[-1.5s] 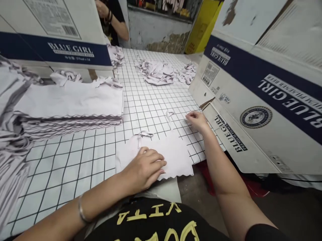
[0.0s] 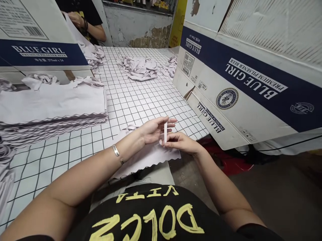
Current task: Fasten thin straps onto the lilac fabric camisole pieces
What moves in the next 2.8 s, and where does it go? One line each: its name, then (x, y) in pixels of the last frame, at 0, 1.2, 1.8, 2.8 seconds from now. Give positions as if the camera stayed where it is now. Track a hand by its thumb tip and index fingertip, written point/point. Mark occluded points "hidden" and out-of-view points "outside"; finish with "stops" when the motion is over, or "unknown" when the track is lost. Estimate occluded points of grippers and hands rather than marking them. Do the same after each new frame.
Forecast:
left hand: (170, 118)/(176, 121) (157, 142)/(152, 141) (158, 140)/(155, 142) (123, 145)/(119, 142)
right hand: (166, 146)/(164, 145) (167, 129)/(166, 129) (160, 136)/(160, 137) (169, 136)/(175, 135)

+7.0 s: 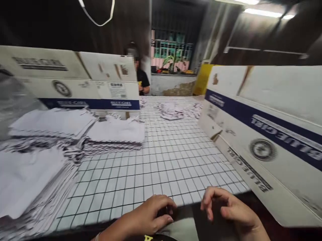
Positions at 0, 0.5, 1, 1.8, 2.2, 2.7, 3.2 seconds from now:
lilac camisole with thin straps: hidden (168, 113) (175, 134) (185, 159) (195, 151) (197, 153) (209, 151)
right hand: (223, 212)/(208, 204) (170, 120)/(169, 121) (180, 147)/(178, 148) (187, 138)/(187, 141) (207, 128)/(206, 130) (219, 144)/(217, 140) (232, 140)/(230, 136)

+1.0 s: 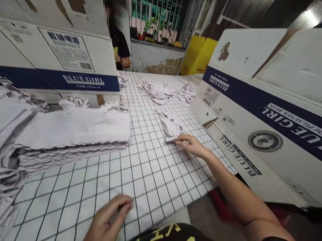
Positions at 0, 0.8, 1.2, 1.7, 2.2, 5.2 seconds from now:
lilac camisole with thin straps: (170, 127) (182, 155) (199, 150) (197, 148) (214, 149) (169, 162)
left hand: (134, 210)/(137, 207) (176, 146)/(172, 143) (181, 149)/(177, 143) (194, 161)/(193, 156) (198, 142)/(196, 144) (210, 169)/(209, 166)
right hand: (176, 143)/(174, 143) (184, 131)/(184, 134) (228, 126)/(221, 127) (220, 137)/(219, 133) (247, 138)/(246, 134) unknown

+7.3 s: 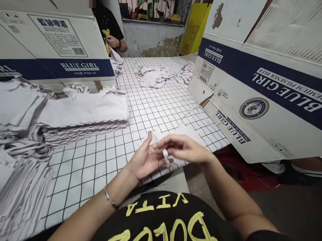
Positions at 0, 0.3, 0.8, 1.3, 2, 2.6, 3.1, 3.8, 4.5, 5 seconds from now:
lilac camisole with thin straps: (176, 144) (177, 151) (169, 150) (170, 149) (173, 150) (173, 149) (171, 149) (168, 148) (158, 158) (155, 156)
left hand: (156, 137)/(170, 143) (165, 139)/(171, 143) (163, 129)/(159, 133) (160, 143)/(159, 143) (164, 142)/(158, 145) (163, 143)/(159, 146) (162, 142)/(159, 144) (161, 166)/(161, 151) (141, 147)/(135, 149) (180, 119)/(181, 120)
right hand: (166, 149)/(158, 141) (172, 154)/(170, 148) (169, 142)/(168, 142) (167, 131)/(168, 128) (160, 140)/(165, 135) (161, 140)/(166, 136) (164, 139)/(162, 137) (144, 113)/(149, 119) (191, 134)/(193, 136) (162, 160)/(164, 156)

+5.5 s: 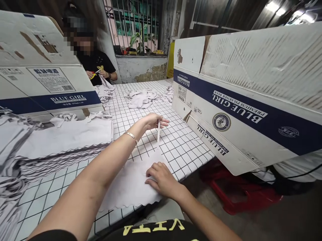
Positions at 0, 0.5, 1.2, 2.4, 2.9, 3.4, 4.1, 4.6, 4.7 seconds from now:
left hand: (163, 118)/(165, 119) (165, 130)/(175, 128) (154, 142)/(160, 137) (149, 168)/(147, 172) (149, 168)/(147, 172) (149, 168)/(146, 172) (149, 168)/(145, 174) (149, 167)/(146, 172) (150, 169)/(147, 172)
right hand: (146, 182)/(147, 177) (175, 138)/(172, 140) (163, 147)/(162, 146) (146, 164)/(146, 164) (146, 163)/(147, 163) (145, 164)/(146, 164) (145, 165)/(146, 164) (150, 165)/(151, 165) (148, 161)/(149, 160)

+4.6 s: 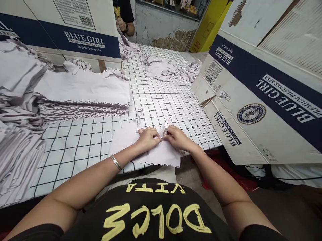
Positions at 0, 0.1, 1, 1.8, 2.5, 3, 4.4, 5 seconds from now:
lilac camisole with thin straps: (146, 146) (146, 146) (161, 147) (93, 85) (81, 86) stops
lilac camisole with thin straps: hidden hidden hidden hidden (158, 65) (163, 105) (168, 104) (191, 97)
left hand: (162, 138)/(159, 142) (163, 140)/(159, 142) (134, 140)/(124, 136) (61, 78)/(58, 74) (85, 53)/(71, 21) (146, 109)/(150, 103) unknown
right hand: (165, 137)/(166, 137) (164, 133)/(165, 132) (186, 137)/(191, 138) (124, 86)/(130, 83) (157, 72)/(158, 74) (176, 116)/(176, 113) (164, 90)/(169, 93) (228, 69)/(236, 65)

